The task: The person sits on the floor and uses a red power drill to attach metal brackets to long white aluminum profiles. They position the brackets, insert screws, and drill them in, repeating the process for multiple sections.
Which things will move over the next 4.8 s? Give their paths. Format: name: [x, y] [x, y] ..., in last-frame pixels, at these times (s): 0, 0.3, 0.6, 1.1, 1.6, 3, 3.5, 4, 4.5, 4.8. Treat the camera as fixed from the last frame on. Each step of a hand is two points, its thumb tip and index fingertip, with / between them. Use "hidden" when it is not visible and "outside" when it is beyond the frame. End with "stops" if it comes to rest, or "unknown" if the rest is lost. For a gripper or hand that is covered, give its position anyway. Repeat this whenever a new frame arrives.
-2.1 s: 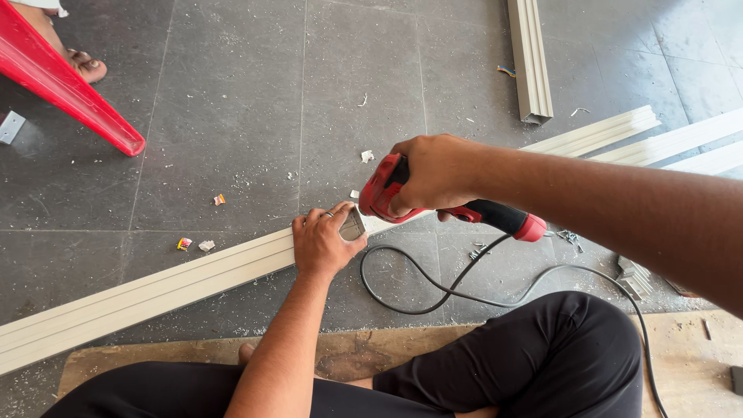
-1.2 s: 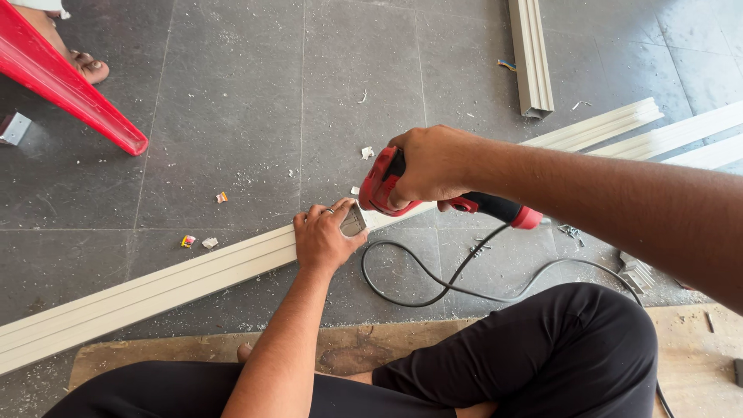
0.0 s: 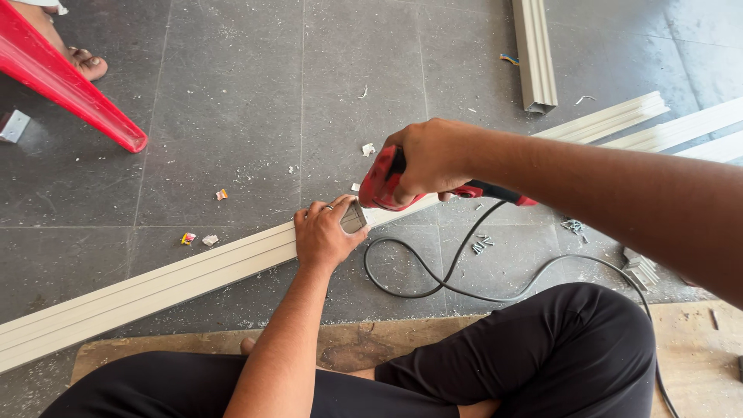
red corded power drill: [406, 186] [414, 189] [410, 188] [464, 253] [450, 286] [550, 226] [563, 221] [545, 229] [519, 251] [513, 251]
small metal screw: hidden hidden hidden hidden hidden hidden hidden [441, 226] [389, 176] [386, 183]
left hand: [367, 230]/[352, 198] [367, 236]/[347, 193] [364, 237]/[348, 195] [365, 235]/[345, 197] [367, 233]/[345, 197] [362, 241]/[348, 185] [473, 256]/[472, 243] [444, 223]/[445, 218] [382, 176]/[391, 177] [378, 183]/[387, 184]
right hand: [405, 205]/[391, 166] [404, 203]/[401, 170] [404, 207]/[399, 172] [460, 250]/[453, 229] [461, 280]/[442, 277] [583, 229]/[542, 207] [599, 224]/[556, 203] [578, 227]/[532, 214] [547, 250]/[505, 242] [540, 250]/[500, 245]

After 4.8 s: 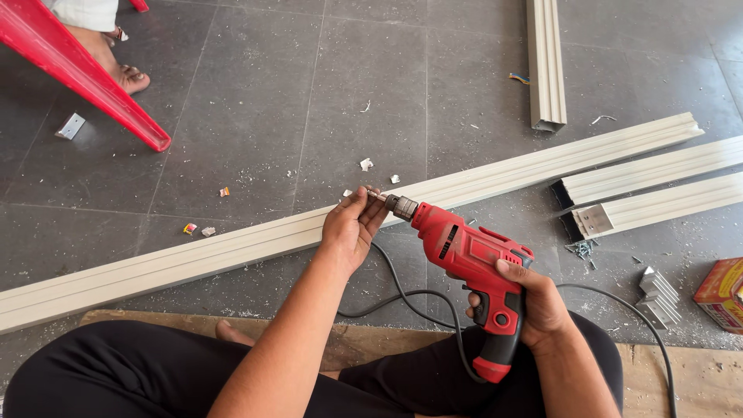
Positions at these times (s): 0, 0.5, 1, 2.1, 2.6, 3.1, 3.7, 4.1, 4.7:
red corded power drill: [479, 261] [468, 265] [489, 256] [383, 200] [370, 195] [369, 196] [358, 200] [363, 201] [425, 203]
small metal screw: [368, 189] [359, 211] [377, 228] hidden hidden hidden hidden hidden [335, 188]
left hand: [359, 189]/[370, 191] [351, 211]/[360, 211] [379, 229]/[387, 231] [369, 234]/[373, 228] [351, 233]/[338, 196] [353, 234]/[339, 201] stops
right hand: [502, 261]/[470, 256] [487, 267]/[465, 266] [480, 272]/[477, 239] [358, 213]/[366, 181] [357, 210]/[363, 185] [369, 211]/[369, 189] [370, 215]/[370, 191] [367, 219]/[372, 194] [422, 209]/[421, 200]

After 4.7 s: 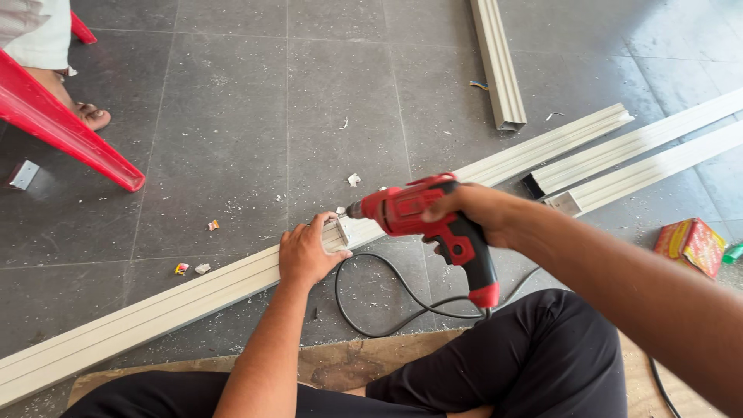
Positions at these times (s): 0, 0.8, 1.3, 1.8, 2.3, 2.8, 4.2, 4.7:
red corded power drill: [427, 215] [421, 228] [417, 228] [382, 215] [383, 217] [382, 212] [392, 212] [392, 210]
right hand: [429, 221]/[420, 212] [429, 243]/[420, 218] [426, 242]/[419, 216] [364, 220]/[363, 203] [356, 221]/[361, 204] [356, 219]/[360, 206] [369, 216]/[369, 198] [364, 224]/[367, 208]

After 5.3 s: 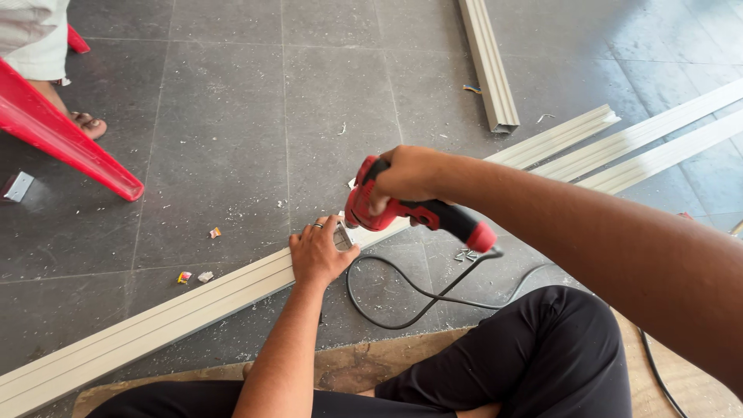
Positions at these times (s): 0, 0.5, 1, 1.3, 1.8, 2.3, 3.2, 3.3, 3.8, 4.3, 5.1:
red corded power drill: [401, 207] [405, 204] [434, 244] [430, 243] [427, 241] [435, 223] [408, 216] [403, 216] [390, 210] [391, 210] [461, 214]
right hand: [379, 213]/[376, 192] [396, 214]/[393, 188] [432, 240]/[427, 239] [433, 238]/[422, 241] [428, 233]/[419, 239] [432, 231]/[433, 213] [390, 229]/[389, 196] [384, 227]/[377, 197] [376, 221]/[374, 196] [372, 224]/[376, 198] [456, 207]/[448, 206]

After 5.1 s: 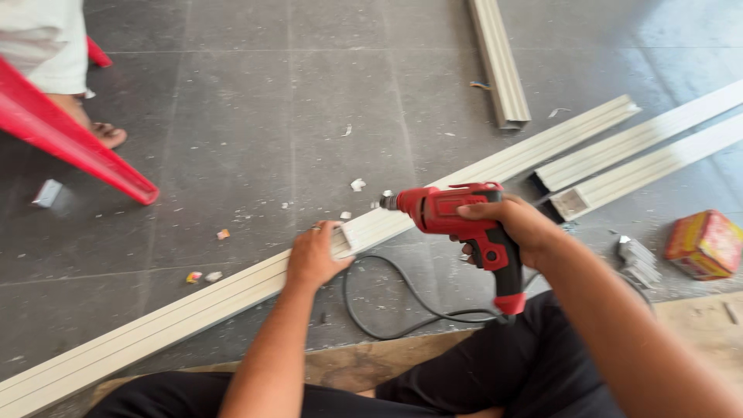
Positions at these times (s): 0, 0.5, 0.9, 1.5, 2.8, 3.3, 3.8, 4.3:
red corded power drill: [464, 218] [511, 218] [515, 216] [539, 206] hidden hidden hidden [478, 242]
long white aluminum profile: [269, 279] [293, 254] [286, 266] [280, 264] [152, 326] [75, 340] [46, 352] [158, 318]
small metal angle bracket: [349, 237] [202, 298] [183, 311] hidden [64, 360] outside outside outside
left hand: [349, 260]/[334, 224] [184, 328]/[166, 285] [258, 302]/[249, 258] [218, 319]/[200, 272] [219, 320]/[225, 266] [180, 316]/[190, 244] [177, 277]/[158, 264] [48, 380]/[59, 328]
right hand: [458, 211]/[453, 210] [531, 216]/[503, 208] [538, 214]/[507, 204] [567, 207]/[532, 192] unknown

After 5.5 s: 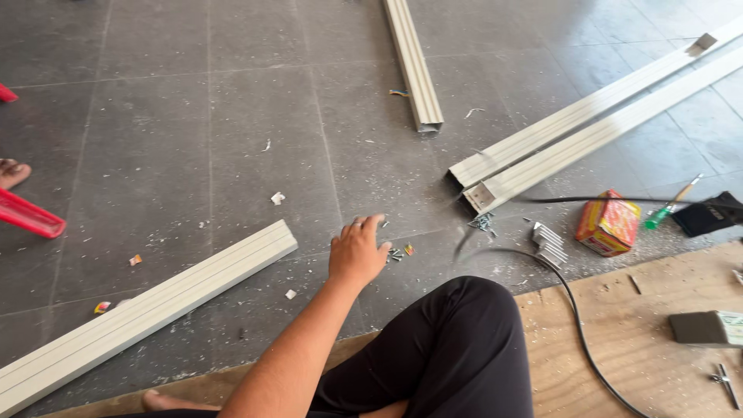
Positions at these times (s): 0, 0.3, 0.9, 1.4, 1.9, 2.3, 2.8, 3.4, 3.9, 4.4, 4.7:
red corded power drill: hidden hidden [508, 201] [456, 202] [453, 203] [459, 206] [431, 194] [449, 197] [441, 199] [451, 209] [416, 201]
small metal screw: hidden hidden [392, 254] [365, 153] [357, 136] [358, 141] [385, 138] [407, 131] [397, 138] [383, 137] [349, 116]
small metal angle bracket: hidden hidden hidden hidden hidden hidden hidden hidden [574, 222] [372, 205] [240, 268]
left hand: [386, 250]/[377, 216] [388, 261]/[384, 241] [395, 260]/[394, 251] [363, 161]/[364, 155] [355, 140]/[359, 139] [356, 134]/[360, 137] [528, 163]/[518, 154] [548, 226]/[546, 223] [564, 220]/[558, 226] [373, 232]/[371, 221] [245, 280]/[235, 278]

